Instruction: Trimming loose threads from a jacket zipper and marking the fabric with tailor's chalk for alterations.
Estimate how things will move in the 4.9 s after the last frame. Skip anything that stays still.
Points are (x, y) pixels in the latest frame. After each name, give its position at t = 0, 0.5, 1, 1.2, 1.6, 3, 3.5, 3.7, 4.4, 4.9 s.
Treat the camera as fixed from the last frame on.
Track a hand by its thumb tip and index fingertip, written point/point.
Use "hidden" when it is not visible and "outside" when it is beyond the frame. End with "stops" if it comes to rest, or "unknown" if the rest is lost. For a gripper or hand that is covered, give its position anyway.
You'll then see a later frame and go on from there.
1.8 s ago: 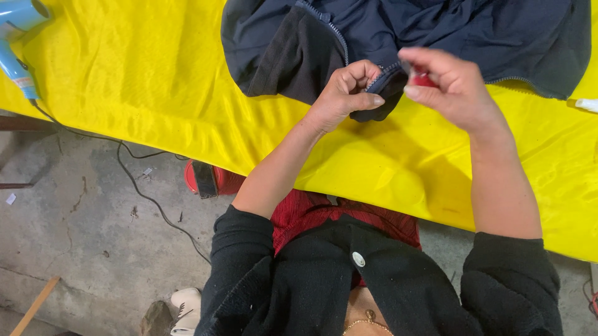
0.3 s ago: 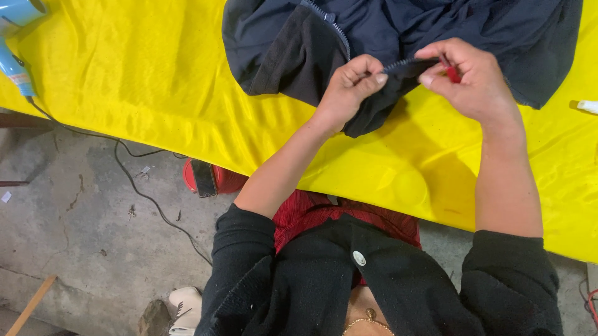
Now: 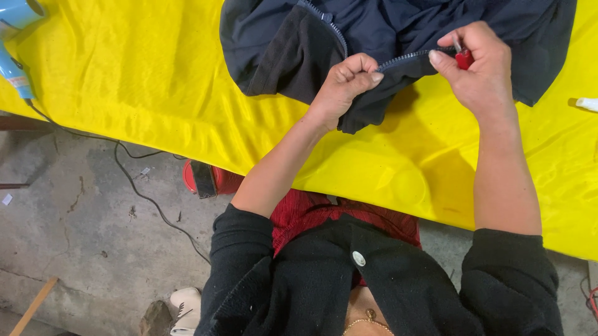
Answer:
red thread snips: (462, 57) (468, 59) (440, 63) (432, 83) (414, 94) (429, 86) (407, 98) (414, 89) (424, 88) (428, 86)
left hand: (379, 76)/(375, 80) (396, 95)/(391, 84) (388, 89)/(383, 97) (383, 88)/(392, 86) (385, 93)/(399, 89) (382, 103)/(391, 90) (391, 117)/(395, 100) (393, 111)/(392, 96) (384, 105)/(391, 89) (379, 103)/(392, 86)
right hand: (430, 53)/(443, 45) (434, 55)/(445, 43) (406, 60)/(434, 38) (400, 77)/(415, 68) (394, 98)/(402, 83) (393, 88)/(397, 79) (400, 103)/(399, 86) (407, 97)/(400, 82) (395, 96)/(399, 79) (399, 88)/(407, 73)

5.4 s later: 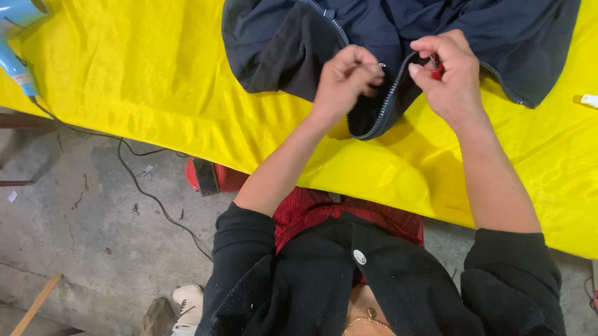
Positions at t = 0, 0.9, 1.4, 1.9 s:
red thread snips: (436, 71) (461, 57) (459, 63) (436, 89)
left hand: (377, 67)/(374, 69) (362, 46)/(370, 58) (375, 69)/(379, 72) (382, 87)/(387, 83)
right hand: (413, 65)/(412, 47) (426, 54)/(439, 58) (424, 64)/(433, 64) (412, 83)/(410, 64)

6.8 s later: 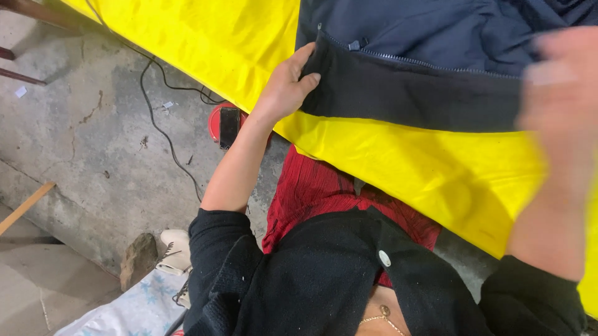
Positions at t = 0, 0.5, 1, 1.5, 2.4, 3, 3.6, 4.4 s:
navy zippered jacket: (458, 47) (460, 47) (467, 46) (472, 39) (466, 43) (460, 35) (520, 34) (437, 81)
red thread snips: hidden (412, 113) (394, 71) (415, 91) (398, 122) (445, 104) (459, 75) (421, 26)
left hand: (319, 74)/(315, 46) (317, 76)/(317, 50) (313, 87)/(323, 63) (299, 86)/(298, 41) (355, 118)/(349, 114) (348, 133)/(328, 132) (329, 55)/(341, 50) (310, 170)/(315, 168)
right hand: (538, 73)/(547, 39) (416, 109)/(394, 93) (380, 75)/(379, 51) (393, 88)/(383, 80) (393, 112)/(381, 113) (416, 87)/(420, 100) (443, 54)/(434, 55) (408, 31)/(417, 23)

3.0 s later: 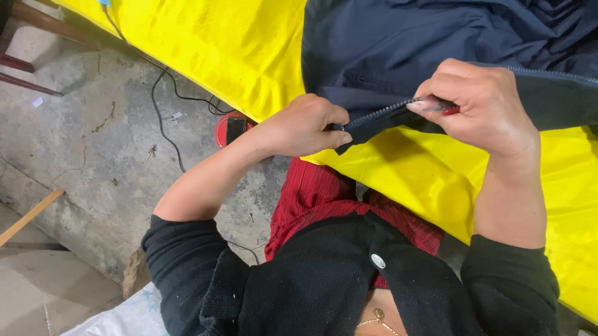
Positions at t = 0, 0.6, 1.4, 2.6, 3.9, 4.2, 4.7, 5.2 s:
navy zippered jacket: (458, 45) (515, 44) (438, 90) (456, 60) (493, 82) (478, 76) (475, 50) (475, 47)
red thread snips: (445, 109) (457, 82) (422, 38) (518, 52) (531, 159) (510, 128) (424, 108) (423, 109)
left hand: (352, 138)/(332, 137) (333, 63)/(345, 58) (314, 175)/(320, 172) (340, 144)/(342, 139) (336, 149)/(335, 135) (316, 77)/(310, 63) (363, 20)/outside (342, 4)/(339, 3)
right hand: (417, 94)/(421, 106) (442, 63)/(433, 63) (409, 43)/(418, 35) (521, 10)/(505, 21) (507, 152)/(510, 166) (478, 122)/(473, 111) (407, 113)/(391, 103) (406, 114)/(390, 103)

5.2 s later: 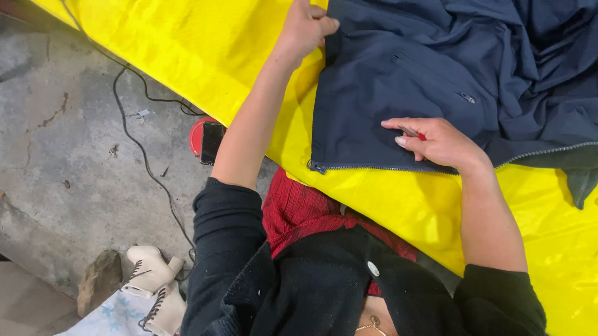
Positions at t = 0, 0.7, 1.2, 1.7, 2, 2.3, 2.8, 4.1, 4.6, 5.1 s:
navy zippered jacket: (467, 79) (480, 51) (446, 42) (441, 46) (443, 49) (445, 48) (444, 47) (467, 50) (466, 53) (472, 57)
red thread snips: (416, 134) (416, 50) (374, 33) (328, 103) (306, 136) (334, 92) (382, 32) (433, 4) (418, 14) (442, 6)
left hand: (338, 19)/(334, 17) (348, 12)/outside (349, 13)/outside (348, 13)/outside (341, 3)/outside (343, 7)/outside (340, 12)/outside (368, 51)/outside (360, 25)/(342, 43) (353, 82)/(340, 77)
right hand: (399, 138)/(383, 126) (393, 35)/(391, 34) (349, 25)/(356, 19) (342, 52)/(342, 64) (302, 134)/(297, 128) (330, 74)/(317, 76) (368, 7)/(366, 21) outside outside/(404, 8) outside

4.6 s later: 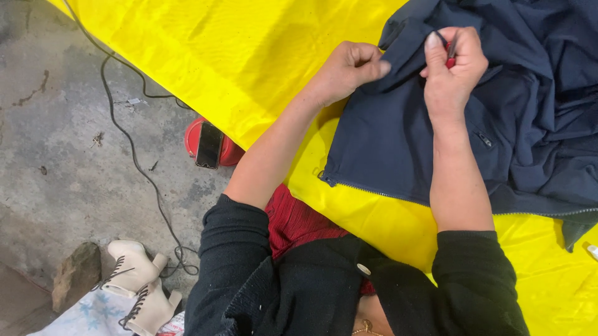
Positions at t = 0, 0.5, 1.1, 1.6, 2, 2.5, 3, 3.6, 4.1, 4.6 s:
navy zippered jacket: (495, 107) (497, 108) (508, 113) (497, 113) (497, 115) (494, 126) (495, 127) (496, 128) (484, 123) (477, 124)
red thread snips: (450, 59) (474, 51) (455, 86) (429, 72) (426, 69) (427, 73) (426, 74) (423, 80) (363, 131) (394, 140)
left hand: (390, 64)/(368, 79) (372, 117)/(360, 110) (378, 101)/(375, 109) (373, 119)/(385, 104) (358, 137)/(343, 132) (338, 157)/(331, 159) (342, 150)/(348, 151) (341, 146)/(355, 138) (338, 150)/(348, 139) (330, 140)/(343, 136)
right hand: (433, 33)/(436, 49) (463, 23)/(463, 35) (473, 27)/(470, 23) (437, 34)/(417, 22) (435, 33)/(414, 21) (438, 35)/(414, 23) (444, 32)/(410, 29) (431, 53)/(411, 30) (355, 152)/(339, 127) (374, 127)/(355, 107)

